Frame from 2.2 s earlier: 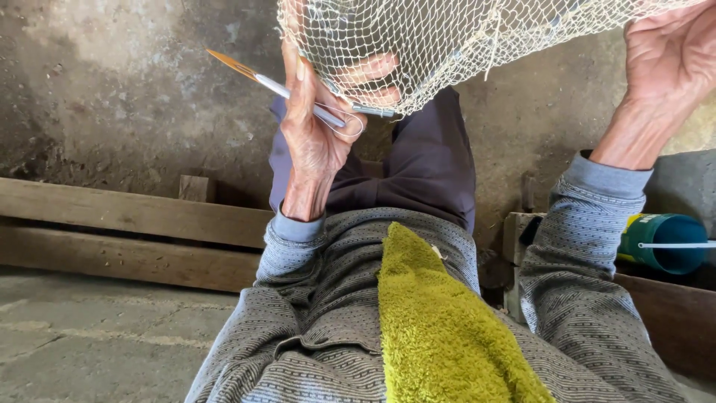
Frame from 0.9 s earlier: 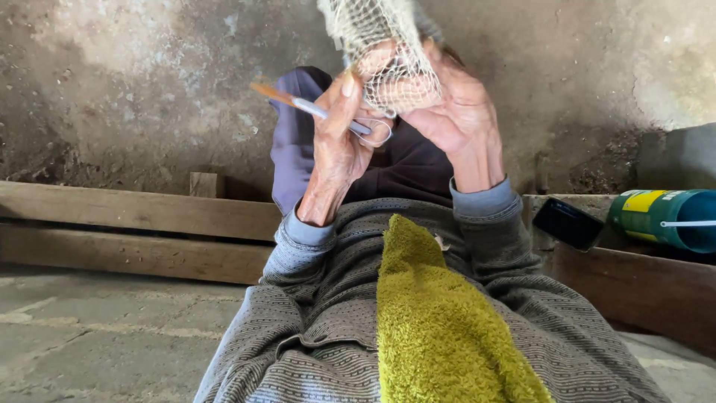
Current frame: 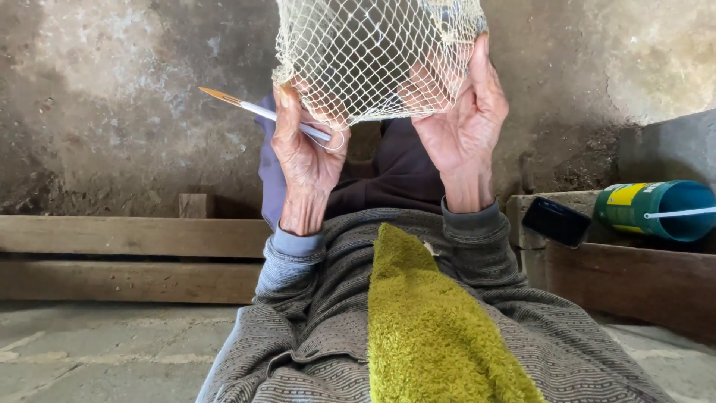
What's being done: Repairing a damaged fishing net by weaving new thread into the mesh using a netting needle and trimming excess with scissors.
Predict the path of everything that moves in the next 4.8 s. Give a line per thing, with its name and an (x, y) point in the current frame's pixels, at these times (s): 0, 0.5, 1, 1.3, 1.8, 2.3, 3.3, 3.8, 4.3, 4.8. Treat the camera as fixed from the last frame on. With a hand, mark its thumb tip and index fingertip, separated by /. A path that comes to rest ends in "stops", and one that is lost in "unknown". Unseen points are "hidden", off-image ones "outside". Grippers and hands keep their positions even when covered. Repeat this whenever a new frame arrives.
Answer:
white mesh fishing net: (375, 56) (373, 59) (441, 34) (450, 28) (430, 44) (398, 51) (395, 46) (398, 58) stops
orange netting needle wound with white thread: (264, 113) (250, 120) (208, 90) (205, 96) (221, 89) (224, 87) (232, 82) (232, 83) (235, 81) (239, 79)
left hand: (290, 94)/(294, 89) (266, 97)/(275, 48) (213, 57)/(226, 22) (212, 60)/(237, 42) (247, 59)/(262, 46) (249, 58)/(246, 38) (255, 55)/(261, 43) (261, 56)/(257, 40) (264, 59)/(258, 41) (270, 58)/(267, 39)
right hand: (475, 60)/(466, 36) (514, 61)/(483, 24) (656, 45)/outside (661, 52)/outside (621, 34)/outside (576, 39)/(566, 6) (561, 42)/(555, 11) (516, 81)/(536, 28) (512, 68)/(545, 15) (524, 62)/(534, 17)

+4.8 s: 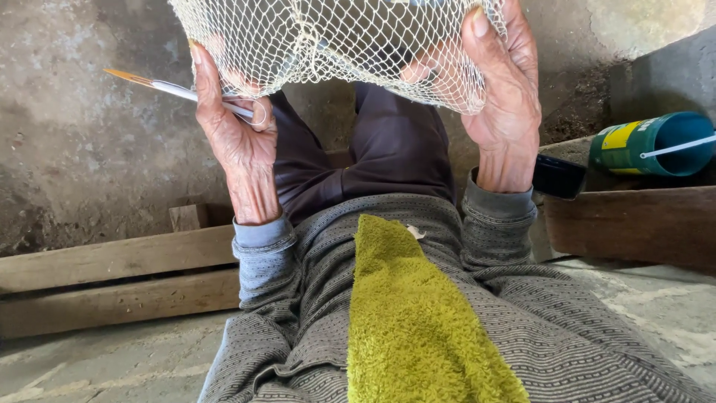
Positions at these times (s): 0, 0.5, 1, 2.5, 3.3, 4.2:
white mesh fishing net: (341, 43) (339, 42) (381, 32) (229, 33) outside outside
orange netting needle wound with white thread: (179, 92) (178, 91) (230, 80) (141, 213) (136, 162) (206, 122)
left hand: (206, 64)/(202, 42) (207, 65)/(200, 41) (257, 66)/(286, 79) (231, 183)/(216, 185) (169, 124)/(177, 129) (244, 96)/(250, 100)
right hand: (475, 24)/outside (477, 25)/outside (473, 32)/outside outside outside (370, 64)/(361, 65)

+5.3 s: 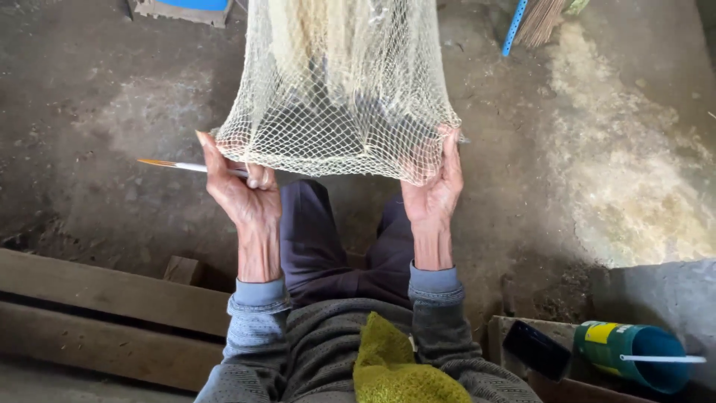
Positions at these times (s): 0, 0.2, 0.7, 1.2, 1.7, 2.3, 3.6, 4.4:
white mesh fishing net: (339, 90) (347, 91) (347, 92) (345, 98) (344, 104) (351, 105) (373, 121) (356, 129)
orange netting needle wound with white thread: (196, 168) (196, 157) (194, 153) (199, 150) (203, 150) (209, 149) (316, 159) (295, 169)
left hand: (198, 138)/(230, 149) (199, 129)/(229, 140) (201, 126)/(225, 135) (209, 124)/(229, 133) (211, 125)/(231, 132) (218, 126)/(239, 134) (344, 151)/(345, 170) (327, 153)/(340, 159)
right hand: (451, 134)/(446, 121) (467, 126)/(457, 114) (464, 125)/(454, 113) (456, 131)/(448, 120) (456, 136)/(451, 125) (456, 137)/(451, 123) (407, 149)/(399, 139) (363, 160)/(351, 161)

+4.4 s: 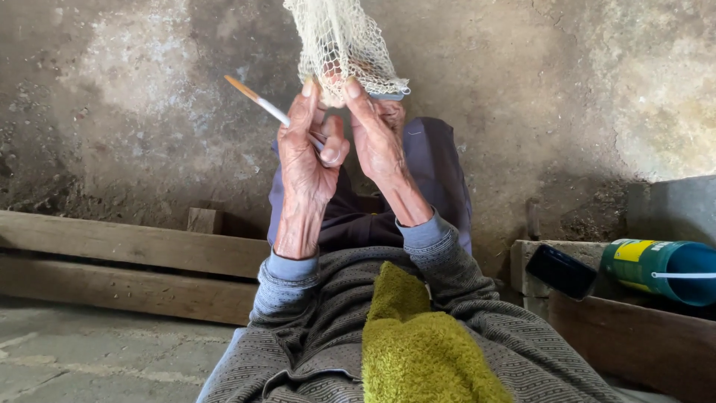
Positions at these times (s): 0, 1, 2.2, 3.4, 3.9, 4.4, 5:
white mesh fishing net: (345, 47) (321, 80) (322, 92) (347, 87) (346, 89) (357, 85) (350, 82)
orange netting needle wound with white thread: (274, 111) (193, 142) (226, 126) (264, 161) (248, 156) (298, 162) (348, 132)
left hand: (309, 85)/(328, 92) (227, 116)/(245, 104) (276, 113)/(268, 119) (322, 136)/(322, 135) (315, 140)/(315, 139) (355, 153)/(353, 157) (361, 151)/(351, 141)
right hand: (359, 89)/(344, 91) (415, 64)/(417, 43) (376, 119)/(377, 88) (362, 79)/(381, 98) (358, 77)/(362, 80) (379, 68)/(379, 69) (390, 69)/(366, 78)

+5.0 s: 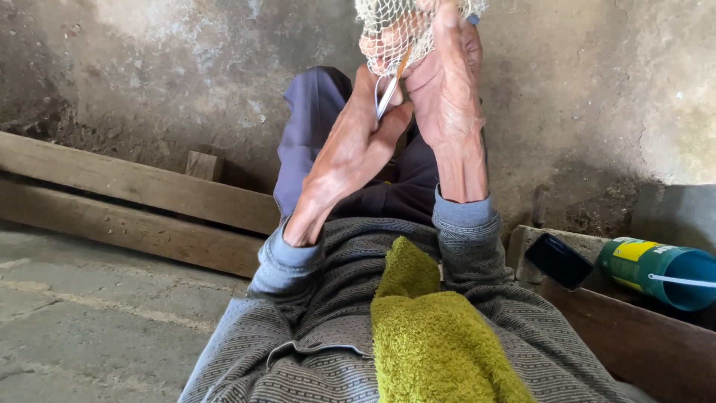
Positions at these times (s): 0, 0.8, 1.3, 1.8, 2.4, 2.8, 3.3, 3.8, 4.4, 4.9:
white mesh fishing net: (403, 25) (437, 16) (455, 9) outside outside outside outside outside outside outside
orange netting needle wound with white thread: (390, 87) (424, 62) (442, 61) (458, 59) (471, 63) (479, 63) (478, 62) (481, 61) (478, 64) (477, 67)
left hand: (401, 111)/(393, 99) (386, 154)/(387, 137) (387, 179)/(378, 173) (388, 179)/(380, 170) (381, 174)/(402, 162) (374, 169)/(396, 164) (386, 175)/(394, 171) (383, 177)/(390, 171) (379, 167)/(395, 164) (373, 166)/(395, 159)
right hand: (457, 13)/(420, 22) (469, 6)/outside (492, 9)/outside (501, 20)/outside (512, 25)/outside (522, 24)/(533, 0) (522, 25)/outside (523, 23)/outside (518, 28)/(531, 4) (519, 31)/(527, 4)

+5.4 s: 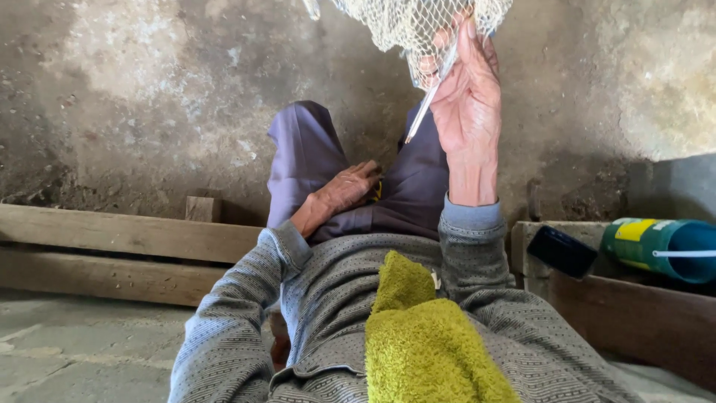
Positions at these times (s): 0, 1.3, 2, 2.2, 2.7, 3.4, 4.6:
white mesh fishing net: (425, 22) (434, 22) (438, 18) (441, 16) (443, 10) (442, 9) (455, 12)
orange netting needle wound with white thread: (436, 84) (446, 86) (449, 86) (450, 86) (451, 85) (455, 86) (466, 88)
left hand: (373, 189)/(382, 178) (372, 188)/(382, 185) (370, 184)/(378, 176) (366, 188)/(373, 178) (360, 180)/(363, 180) (355, 183)/(361, 177) (368, 191)/(379, 183)
right hand: (465, 42)/(469, 19) (476, 45)/(478, 21) (480, 45)/(484, 23) (483, 46)/(489, 23) (484, 41)/(486, 21) (489, 46)/(495, 25) (502, 45)/(510, 26)

